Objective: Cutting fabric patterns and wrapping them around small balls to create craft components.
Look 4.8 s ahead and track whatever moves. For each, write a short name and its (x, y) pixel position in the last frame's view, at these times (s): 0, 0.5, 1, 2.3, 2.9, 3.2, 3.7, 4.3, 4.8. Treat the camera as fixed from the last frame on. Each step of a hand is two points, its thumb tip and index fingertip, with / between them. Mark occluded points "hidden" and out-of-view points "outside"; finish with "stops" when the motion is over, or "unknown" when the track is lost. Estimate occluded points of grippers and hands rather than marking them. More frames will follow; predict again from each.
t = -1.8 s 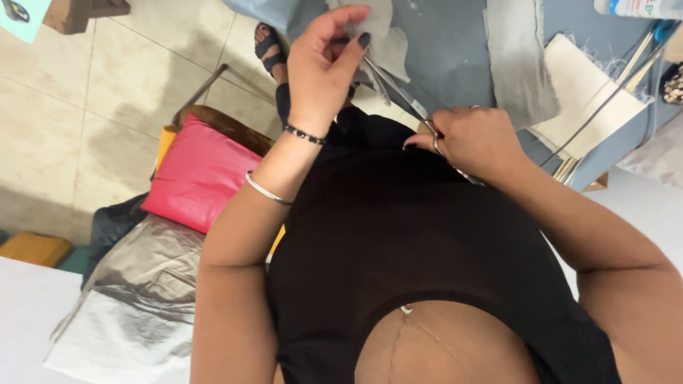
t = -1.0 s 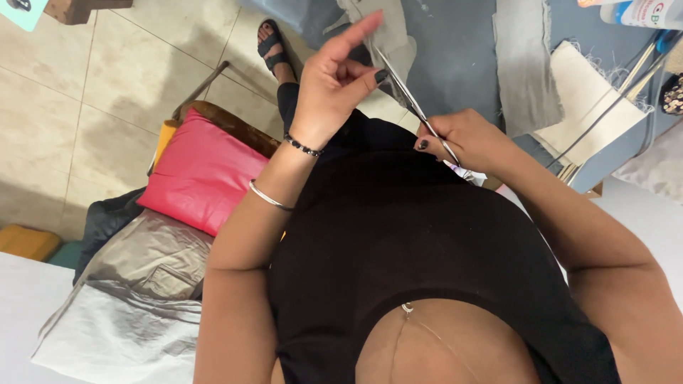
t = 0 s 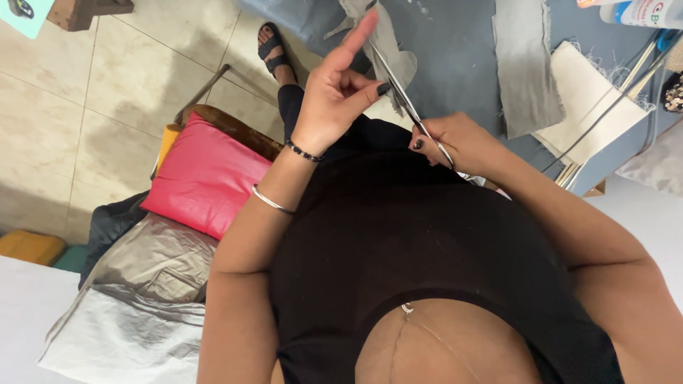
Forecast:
gray fabric piece with petal shapes: (386, 51) (382, 46) (372, 39) (370, 52) (376, 52) (376, 52) (378, 54) stops
left hand: (385, 85)/(372, 23) (370, 58)/(352, 14) (353, 50)/(340, 39) (367, 71)/(360, 31) (375, 74)/(360, 25) (372, 74)/(355, 24) (378, 82)/(359, 28) (380, 89)/(354, 26) (378, 92)/(353, 28)
right hand: (412, 138)/(419, 153) (410, 141)/(433, 150) (411, 139)/(430, 147) (413, 137)/(422, 148) (413, 137)/(425, 151) (411, 136)/(425, 150) (407, 135)/(420, 150) stops

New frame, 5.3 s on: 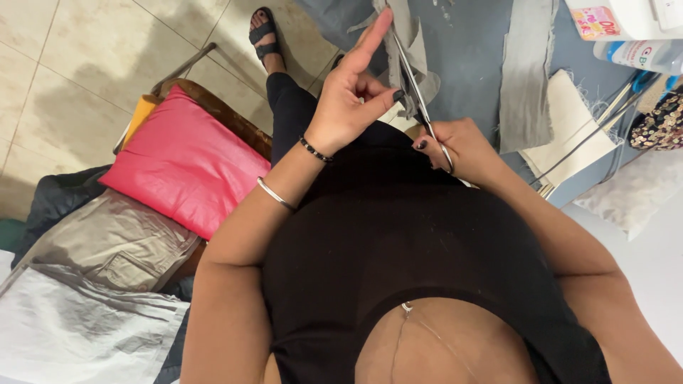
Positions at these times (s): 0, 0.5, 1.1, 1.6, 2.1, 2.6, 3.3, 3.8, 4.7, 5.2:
large metal scissors: (418, 101) (422, 102) (418, 99) (502, 41) outside (420, 1) (535, 19) (491, 107) (495, 106) (523, 110)
gray fabric piece with petal shapes: (408, 53) (399, 43) (402, 46) (391, 34) (380, 39) (391, 38) (431, 4) outside outside outside
left hand: (398, 90)/(385, 19) (389, 32)/(361, 19) (389, 31)/(364, 25) (370, 41)/(376, 18) (360, 41)/(356, 25) (370, 47)/(383, 38) (413, 33)/outside (496, 48)/outside (587, 61)/(653, 18) (572, 45)/outside
right hand: (417, 137)/(423, 156) (420, 138)/(425, 152) (414, 142)/(436, 148) (469, 107)/(455, 90) (379, 19)/(372, 8) (412, 28)/(415, 28) (512, 108)/(497, 100) (495, 168)/(486, 159) (493, 172)/(493, 158) (519, 181)/(503, 162)

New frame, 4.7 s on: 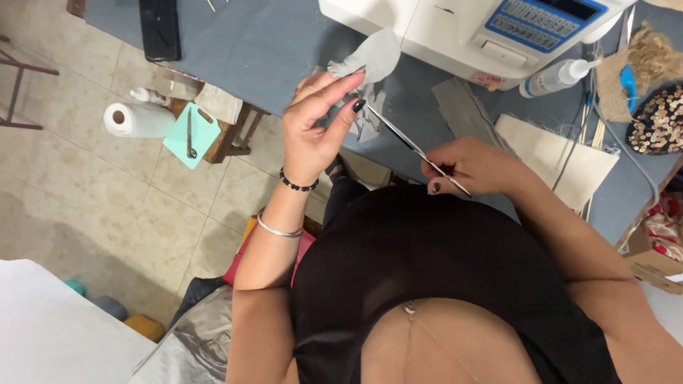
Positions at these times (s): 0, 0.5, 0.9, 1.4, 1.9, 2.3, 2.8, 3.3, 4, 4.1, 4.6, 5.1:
large metal scissors: (412, 145) (421, 141) (423, 140) (413, 129) (408, 130) (410, 133) (411, 132) (409, 130) (407, 132) (408, 132) (408, 129) (406, 134)
gray fabric piece with petal shapes: (368, 68) (383, 59) (398, 64) (395, 53) (384, 56) (382, 57) (397, 63) (393, 58) (389, 54) (388, 51) (393, 51) (387, 49)
left hand: (357, 100)/(359, 78) (367, 97)/(375, 58) (382, 106)/(395, 65) (393, 106)/(381, 49) (380, 102)/(373, 59) (379, 97)/(372, 60) (387, 107)/(386, 61) (390, 110)/(375, 49) (400, 127)/(377, 56) (401, 129)/(374, 54) (406, 137)/(380, 58) (394, 134)/(361, 52)
right hand: (427, 187)/(438, 182) (436, 185)/(441, 181) (434, 177)/(438, 177) (418, 168)/(421, 177) (412, 175)/(423, 177) (414, 179)/(426, 175) (413, 171)/(423, 173) (414, 168)/(417, 176) (407, 168)/(419, 177) (407, 172)/(417, 181) (408, 169)/(420, 179) (405, 169)/(423, 176)

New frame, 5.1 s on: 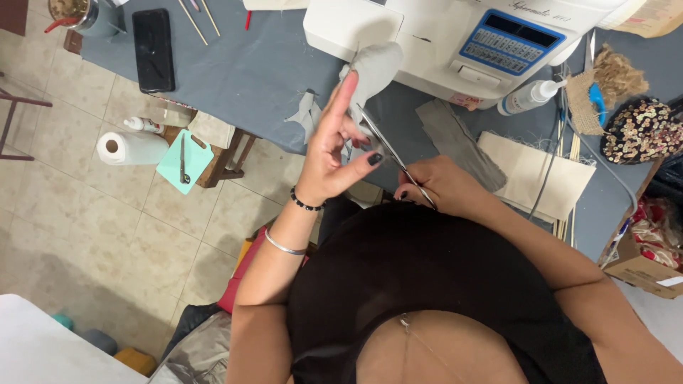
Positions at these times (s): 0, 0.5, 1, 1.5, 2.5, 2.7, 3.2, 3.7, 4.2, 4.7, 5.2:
large metal scissors: (393, 154) (395, 154) (391, 152) (391, 152) (387, 160) (388, 160) (393, 165) (391, 161) (394, 164) (394, 165) (464, 72)
gray fabric piece with petal shapes: (369, 77) (361, 75) (368, 79) (373, 81) (338, 108) (334, 112) (338, 106) (327, 103) (335, 97) (327, 102) (347, 111)
left hand: (380, 154)/(345, 80) (359, 126)/(334, 72) (369, 134)/(346, 81) (375, 143)/(351, 89) (328, 113)/(321, 80) (323, 109)/(319, 77) (319, 124)/(320, 79) (329, 126)/(325, 80) (332, 141)/(331, 75) (325, 121)/(321, 78) (345, 154)/(351, 114)
right hand: (393, 187)/(411, 193) (396, 190)/(409, 194) (395, 187)/(403, 195) (390, 185)/(404, 196) (392, 198)/(414, 198) (395, 199)/(412, 200) (395, 202)/(409, 197) (396, 203)/(410, 193) (401, 205)/(410, 198) (395, 204)/(409, 195) (421, 150)/(395, 82)

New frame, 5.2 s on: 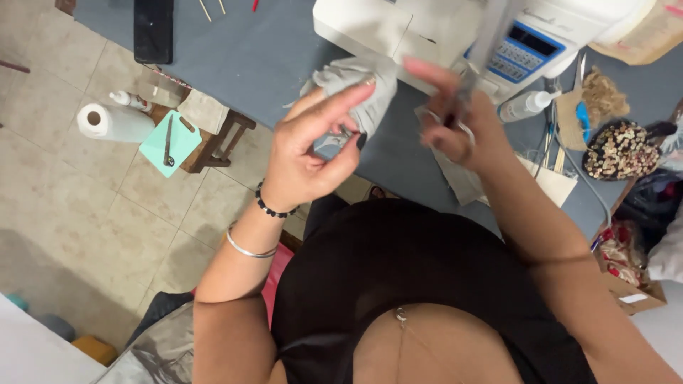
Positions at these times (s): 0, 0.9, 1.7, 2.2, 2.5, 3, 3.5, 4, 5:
large metal scissors: (477, 64) (474, 51) (464, 115) (414, 159) (417, 157) (413, 143) (411, 141) (409, 136) (401, 143)
gray fabric piece with petal shapes: (361, 90) (334, 101) (349, 59) (392, 38) (404, 48) (405, 40) (403, 38) (399, 37) (381, 63)
left hand: (353, 135)/(367, 92) (369, 139)/(338, 96) (347, 107)/(348, 43) (378, 104)/(398, 19) (391, 109)/(410, 21) (388, 112)/(409, 19) (388, 119)/(406, 26) (383, 127)/(395, 34) (370, 118)/(373, 32)
right hand: (428, 138)/(408, 70) (388, 126)/(408, 126) (480, 179)/(447, 167) (426, 205)/(429, 196) (411, 197)/(417, 186) (413, 189)/(414, 176) (418, 191)/(410, 181) (408, 186)/(412, 180) (403, 194)/(409, 178)

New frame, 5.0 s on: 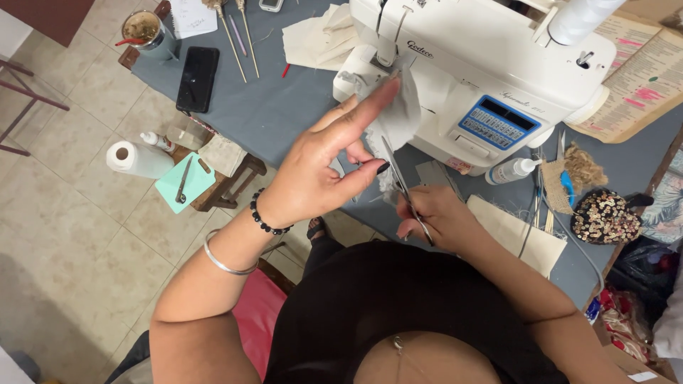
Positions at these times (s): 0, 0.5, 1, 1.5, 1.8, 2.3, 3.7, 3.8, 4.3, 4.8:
large metal scissors: (403, 187) (404, 185) (400, 188) (401, 188) (401, 186) (400, 183) (391, 183) (390, 184) (395, 189) (398, 183)
gray fabric piece with petal shapes: (391, 117) (396, 121) (363, 98) (376, 103) (377, 103) (392, 114) (373, 136) (372, 137) (372, 126) (381, 134)
left hand: (378, 160)/(386, 95) (386, 168)/(393, 103) (376, 157)/(367, 79) (366, 154)/(380, 82) (366, 156)/(384, 81) (373, 166)/(396, 95) (364, 135)/(339, 129) (361, 141)/(327, 126) (353, 132)/(362, 122) (366, 141)/(371, 115)
right hand: (404, 230)/(409, 220) (407, 229)/(409, 223) (398, 230)/(407, 223) (403, 230)/(406, 218) (399, 227)/(407, 221) (399, 225)/(405, 217) (386, 229)/(412, 214) (382, 224)/(411, 208) (383, 223)/(403, 213) (388, 225)/(403, 215)

